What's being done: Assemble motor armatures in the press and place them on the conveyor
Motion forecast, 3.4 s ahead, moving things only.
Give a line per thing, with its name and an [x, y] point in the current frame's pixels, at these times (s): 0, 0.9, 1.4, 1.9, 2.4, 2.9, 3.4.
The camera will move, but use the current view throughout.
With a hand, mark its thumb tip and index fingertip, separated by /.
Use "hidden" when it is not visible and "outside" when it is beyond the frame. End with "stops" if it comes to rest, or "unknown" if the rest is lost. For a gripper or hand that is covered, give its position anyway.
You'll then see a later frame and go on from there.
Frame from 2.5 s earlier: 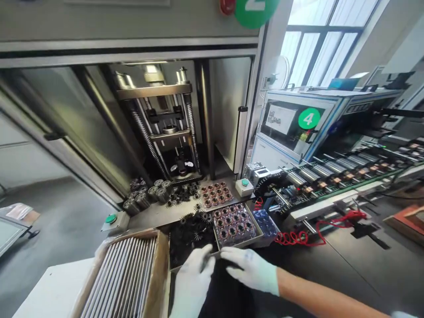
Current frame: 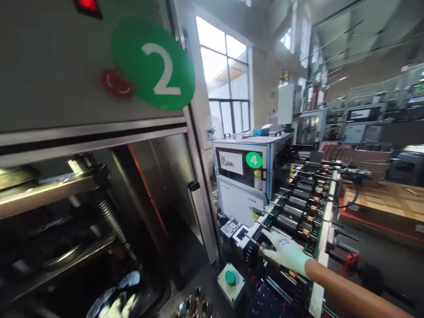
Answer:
black star-shaped end insulator: hidden hidden outside outside [93, 282] hidden hidden
slotted steel armature core: hidden hidden hidden hidden outside [47, 311] [99, 278]
right hand: [268, 252]/[265, 233] outside outside outside [98, 276]/[100, 266] outside outside

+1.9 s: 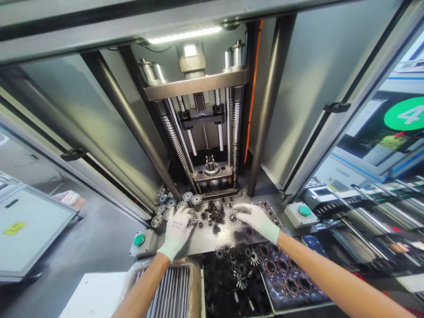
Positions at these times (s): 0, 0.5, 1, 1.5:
black star-shaped end insulator: [233, 216] [211, 165] hidden hidden
slotted steel armature core: hidden [180, 221] [204, 164] [214, 165]
left hand: [189, 225]/[191, 219] [178, 230]/[173, 229] [206, 167]/[205, 161] [215, 170]/[213, 166]
right hand: [237, 214]/[233, 207] [214, 163]/[213, 160] [219, 223]/[211, 220] [225, 230]/[219, 231]

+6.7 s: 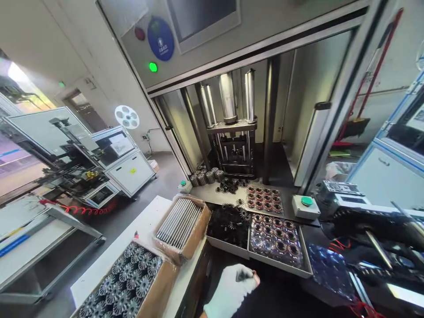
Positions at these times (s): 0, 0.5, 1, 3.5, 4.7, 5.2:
copper commutator ring: [256, 279] [229, 258] [210, 244] [219, 176] [237, 164] [234, 164]

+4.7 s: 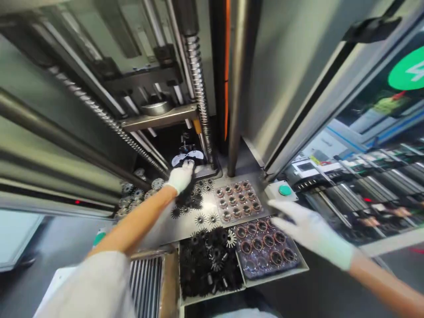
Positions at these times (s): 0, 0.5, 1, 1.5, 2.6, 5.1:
left hand: [191, 174]/[193, 164] [107, 228]/[112, 208] [146, 214]/[148, 199] [164, 196]/[169, 189] [175, 144]/[175, 138] unknown

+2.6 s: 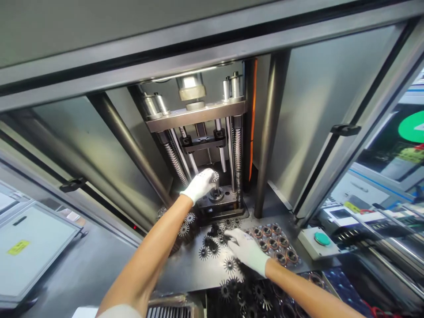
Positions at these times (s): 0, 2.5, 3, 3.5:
right hand: [230, 242]/[224, 233] [278, 238]/[265, 234] [397, 309]/[366, 290] [338, 262]/[317, 247]

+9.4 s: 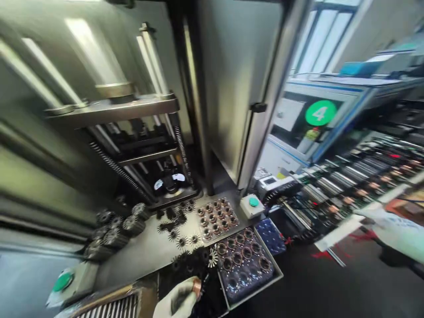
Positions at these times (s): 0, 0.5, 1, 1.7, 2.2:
slotted steel armature core: hidden [163, 175] [196, 203] [302, 201] hidden
copper commutator ring: hidden hidden [156, 216] [173, 187] [170, 185]

